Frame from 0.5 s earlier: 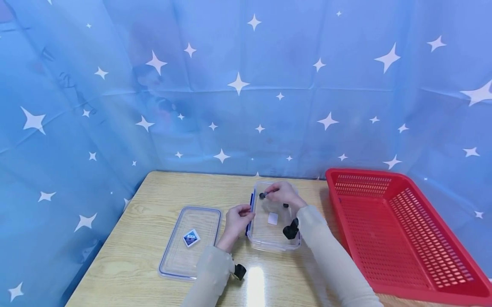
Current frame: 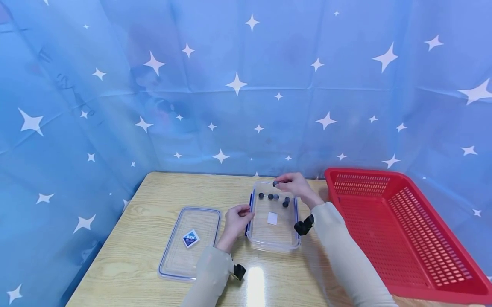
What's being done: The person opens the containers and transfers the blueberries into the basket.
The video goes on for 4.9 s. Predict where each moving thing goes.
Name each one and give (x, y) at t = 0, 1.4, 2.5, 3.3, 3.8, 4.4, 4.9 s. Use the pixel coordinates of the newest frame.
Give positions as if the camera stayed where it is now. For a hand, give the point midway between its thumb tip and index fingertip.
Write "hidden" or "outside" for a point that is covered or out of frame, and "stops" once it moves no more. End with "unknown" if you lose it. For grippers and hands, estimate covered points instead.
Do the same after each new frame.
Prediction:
blueberry: (275, 182) (323, 176) (365, 194) (347, 221) stops
right hand: (283, 184) (331, 176) (373, 194) (361, 184) (326, 175) (294, 179) (278, 187)

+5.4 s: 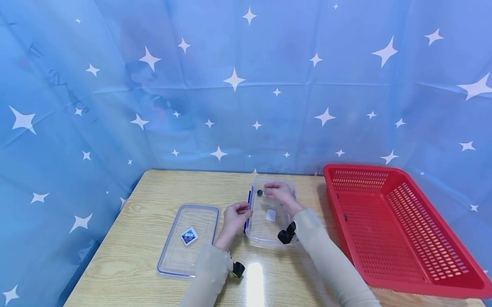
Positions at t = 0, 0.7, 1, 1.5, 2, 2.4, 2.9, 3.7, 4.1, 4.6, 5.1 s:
blueberry: (260, 193) (258, 192) (257, 194) (255, 198) (255, 201) (257, 197) (269, 182) (303, 172) (323, 176) (354, 185) (372, 195)
right hand: (271, 188) (265, 191) (265, 193) (264, 199) (262, 204) (263, 199) (274, 184) (309, 173) (328, 177) (358, 187) (377, 197)

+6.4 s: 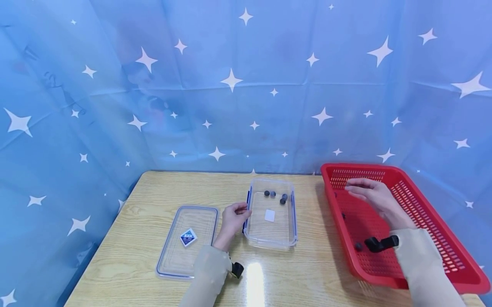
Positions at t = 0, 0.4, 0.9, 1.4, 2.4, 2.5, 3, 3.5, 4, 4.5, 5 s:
blueberry: (267, 193) (267, 193) (267, 193) (267, 193) (267, 193) (266, 194) (261, 192) (256, 192) (255, 196) (258, 187) (273, 174)
right hand: (354, 185) (329, 175) (302, 177) (283, 183) (273, 190) (273, 190) (268, 192) (263, 193) (260, 198) (263, 189) (279, 175)

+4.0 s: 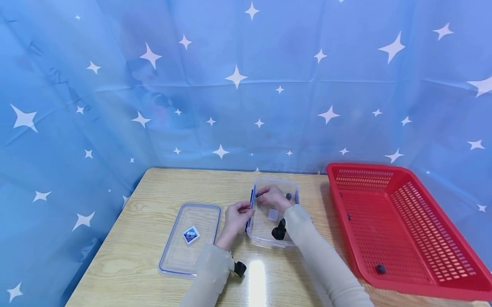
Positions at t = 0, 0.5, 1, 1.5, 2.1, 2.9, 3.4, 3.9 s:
blueberry: (258, 195) (261, 186) (278, 174) (303, 169) (350, 176) (372, 200) (362, 200) (362, 200)
right hand: (264, 197) (267, 188) (283, 174) (308, 169) (350, 176) (378, 199) (375, 190) (335, 173)

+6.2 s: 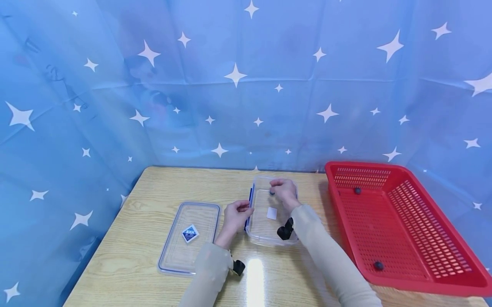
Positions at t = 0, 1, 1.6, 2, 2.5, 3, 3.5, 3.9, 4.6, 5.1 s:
blueberry: (272, 191) (270, 192) (287, 169) (319, 161) (364, 177) (370, 204) hidden hidden hidden hidden
right hand: (277, 186) (275, 192) (293, 169) (325, 159) (371, 177) (387, 195) (374, 184) (339, 171) (299, 179) (289, 186)

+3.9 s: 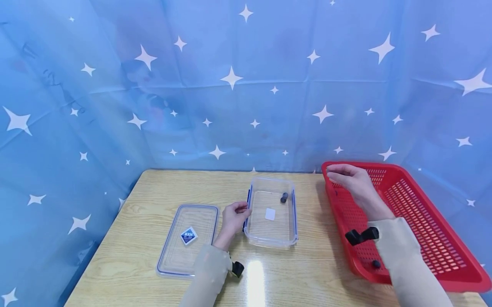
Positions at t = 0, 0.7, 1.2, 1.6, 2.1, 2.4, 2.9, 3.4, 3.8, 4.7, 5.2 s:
blueberry: (283, 200) (283, 200) (283, 200) hidden hidden hidden hidden (268, 210) (266, 205) (311, 177) (348, 181)
right hand: (335, 171) (296, 180) (286, 186) (284, 190) (283, 192) (281, 193) (276, 203) (274, 208) (272, 203) (319, 173) (356, 178)

